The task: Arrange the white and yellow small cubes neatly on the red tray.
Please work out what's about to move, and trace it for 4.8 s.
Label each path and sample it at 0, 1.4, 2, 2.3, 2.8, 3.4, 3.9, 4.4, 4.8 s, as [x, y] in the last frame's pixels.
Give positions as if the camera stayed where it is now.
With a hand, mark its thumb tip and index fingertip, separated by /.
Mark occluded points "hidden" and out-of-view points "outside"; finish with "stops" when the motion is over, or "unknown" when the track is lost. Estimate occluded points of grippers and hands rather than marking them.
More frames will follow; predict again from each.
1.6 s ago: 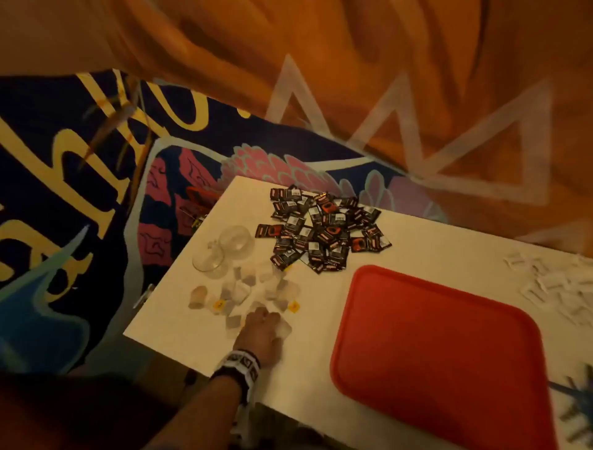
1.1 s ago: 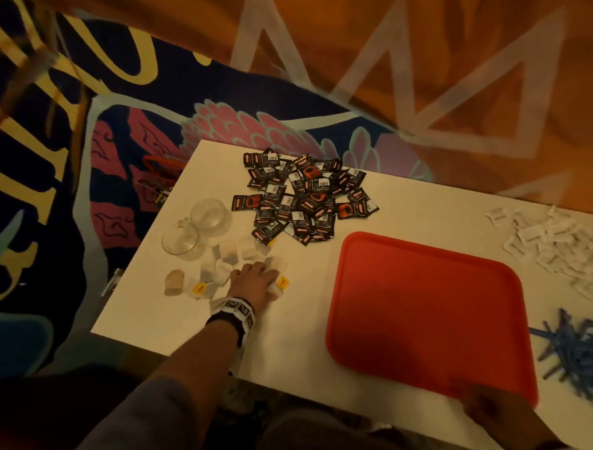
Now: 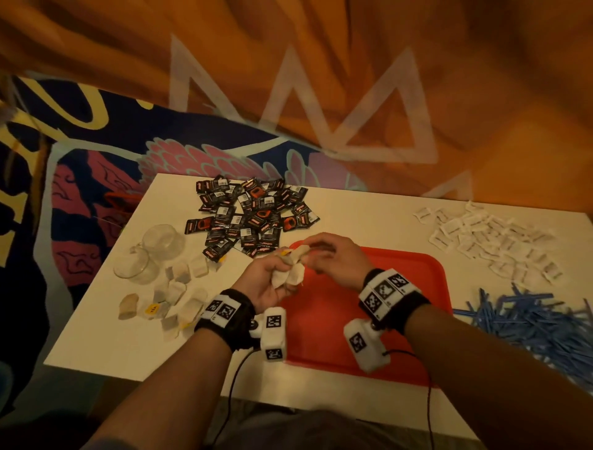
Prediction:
white tea bag: [298, 253] [335, 264] [310, 247] [302, 245] stops
white tea bag with yellow tag: [283, 265] [304, 252] [263, 247] [241, 253] [245, 255] [295, 251] [295, 255] [301, 237] [334, 203]
left hand: [287, 272]/[293, 261] [323, 252]/[326, 252] [277, 247]/[279, 251] [256, 254]/[257, 256] [260, 256]/[261, 258] [309, 257]/[306, 256] [312, 255]/[311, 255] [309, 259]/[313, 255] [322, 236]/[309, 212]
right hand: [301, 261]/[303, 249] [331, 250]/[335, 251] [313, 249]/[315, 247] [303, 245]/[308, 244] [308, 246]/[310, 247] [295, 242]/[295, 240] [323, 188]/[323, 190] [335, 161]/[336, 161] [335, 161]/[334, 160]

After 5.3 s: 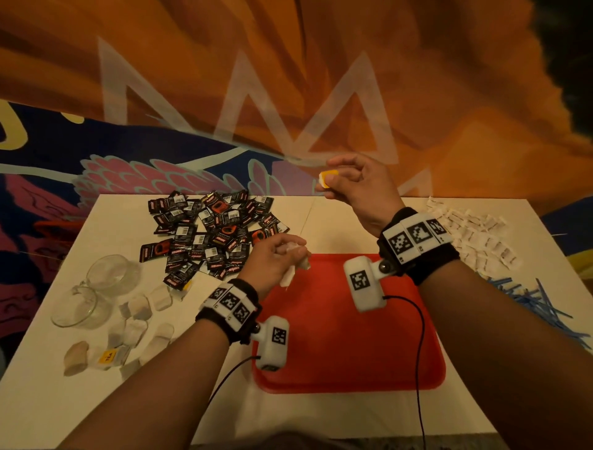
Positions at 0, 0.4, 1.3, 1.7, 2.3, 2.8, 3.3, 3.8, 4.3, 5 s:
white tea bag with yellow tag: [298, 256] [302, 275] [290, 227] [300, 236] [296, 247] [292, 257] [286, 260] stops
white tea bag: hidden hidden hidden hidden hidden hidden hidden hidden [268, 270] [291, 258]
left hand: [301, 250]/[303, 246] [298, 268]/[302, 270] [287, 228]/[293, 223] [294, 249]/[303, 235] [293, 241]/[290, 239] [246, 259]/[250, 259] [229, 268]/[232, 269] [236, 258]/[245, 266] [267, 245]/[277, 255] [269, 249]/[278, 260]
right hand: [325, 176]/[329, 166] [345, 198]/[343, 194] [302, 248]/[303, 244] [304, 234]/[307, 232] [298, 248]/[301, 245] [297, 258]/[296, 256] [290, 259]/[293, 256] [303, 254]/[300, 252] [270, 271]/[266, 265] [294, 247]/[293, 241]

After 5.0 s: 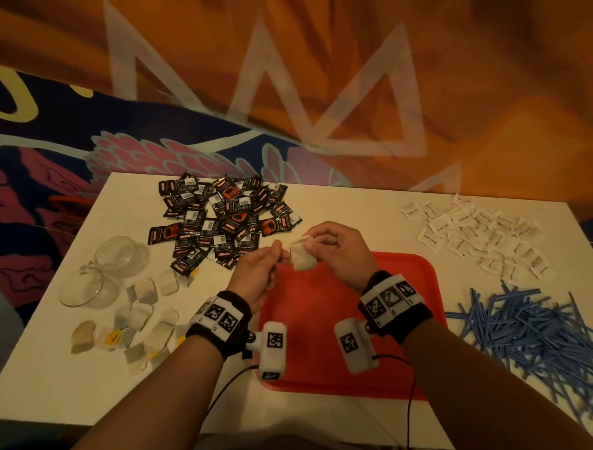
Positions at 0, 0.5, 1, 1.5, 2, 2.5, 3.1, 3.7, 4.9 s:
white tea bag: [302, 256] [291, 250] [288, 273] [282, 264] stops
white tea bag: hidden hidden hidden hidden [231, 277] [269, 264] [297, 262] [291, 265] [298, 265]
left hand: [278, 244]/[288, 256] [284, 239]/[287, 236] [242, 260]/[246, 262] [224, 267]/[229, 266] [233, 254]/[244, 261] [264, 245]/[277, 251] [295, 262]/[296, 254] [288, 255]/[288, 253] [275, 289]/[284, 266]
right hand: [306, 244]/[305, 239] [297, 257]/[299, 255] [290, 277]/[292, 277] [284, 266]/[288, 267] [284, 264]/[287, 261] [276, 267]/[277, 264] [305, 251]/[301, 250] [295, 271]/[298, 269] [303, 262]/[304, 263]

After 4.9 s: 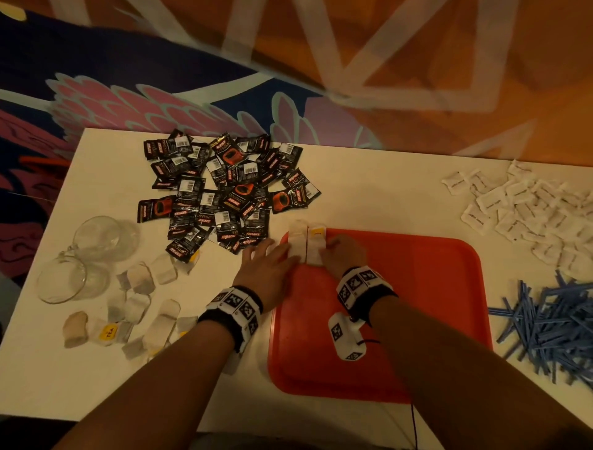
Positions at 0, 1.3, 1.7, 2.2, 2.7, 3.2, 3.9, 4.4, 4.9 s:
white tea bag: hidden hidden hidden [216, 308] [242, 279] [274, 256] [292, 259] [298, 273] [296, 264]
white tea bag with yellow tag: hidden hidden hidden [213, 327] [224, 311] [238, 303] hidden hidden hidden
left hand: [289, 281]/[300, 253] [209, 335]/[200, 318] [216, 328]/[201, 308] [219, 313]/[213, 307] [235, 301]/[240, 269] [241, 251]/[251, 284] [287, 240]/[286, 242] [254, 270]/[256, 271] [237, 277]/[241, 277]
right hand: [322, 247]/[323, 249] [270, 304]/[271, 301] [275, 318]/[274, 316] [253, 310]/[254, 304] [254, 276]/[253, 275] [290, 235]/[289, 241] [296, 265]/[300, 257] [294, 282]/[301, 269] [296, 269]/[306, 261]

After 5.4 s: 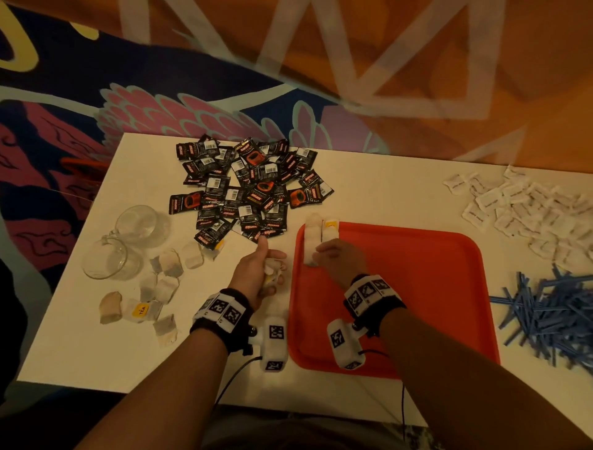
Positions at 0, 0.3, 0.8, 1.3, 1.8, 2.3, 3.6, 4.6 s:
white tea bag with yellow tag: [271, 272] [292, 264] [311, 270] [316, 266] [325, 253] [328, 243] [329, 249] hidden
left hand: [262, 235]/[285, 256] [272, 225]/[303, 251] [292, 228]/[314, 258] [308, 228]/[310, 249] [310, 239]/[312, 244] [319, 236]/[319, 237] [314, 257]/[316, 246] [284, 214]/[312, 238]
right hand: [316, 254]/[317, 249] [294, 273]/[296, 253] [315, 263]/[318, 258] [311, 270]/[322, 259] [332, 247]/[328, 236] [329, 251]/[334, 245] [332, 251]/[338, 253] [310, 247]/[309, 242]

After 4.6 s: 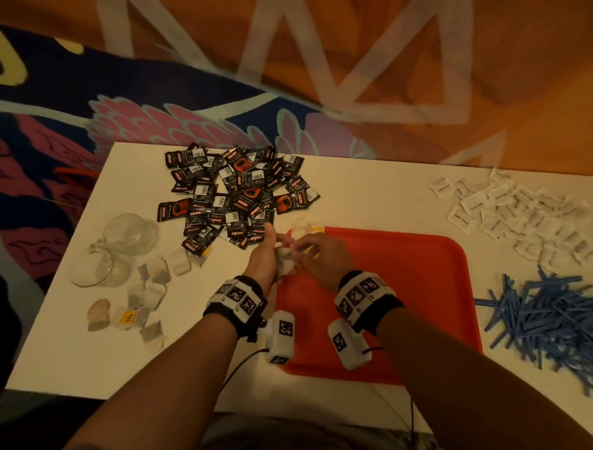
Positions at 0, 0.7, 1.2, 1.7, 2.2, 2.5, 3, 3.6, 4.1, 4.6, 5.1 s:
white tea bag: [284, 259] [304, 247] [306, 246] [295, 260] [298, 268] stops
white tea bag with yellow tag: hidden hidden hidden hidden hidden hidden [273, 267] [290, 267] [308, 251] [312, 254] [326, 275]
left hand: [265, 220]/[294, 244] [294, 241]/[293, 240] [298, 241]/[303, 241] [282, 237]/[285, 238] [258, 257]/[259, 257] [256, 254]/[260, 255] [260, 229]/[281, 249] [283, 230]/[301, 250] [303, 245]/[306, 247] [306, 251]/[307, 251] [292, 271]/[293, 270]
right hand: [291, 252]/[290, 248] [316, 264]/[315, 246] [303, 254]/[305, 242] [300, 267]/[300, 265] [306, 272]/[305, 276] [309, 271]/[310, 273] [294, 259]/[295, 254] [300, 264]/[297, 263] [325, 236]/[325, 236] [318, 262]/[319, 259] [325, 280]/[329, 278]

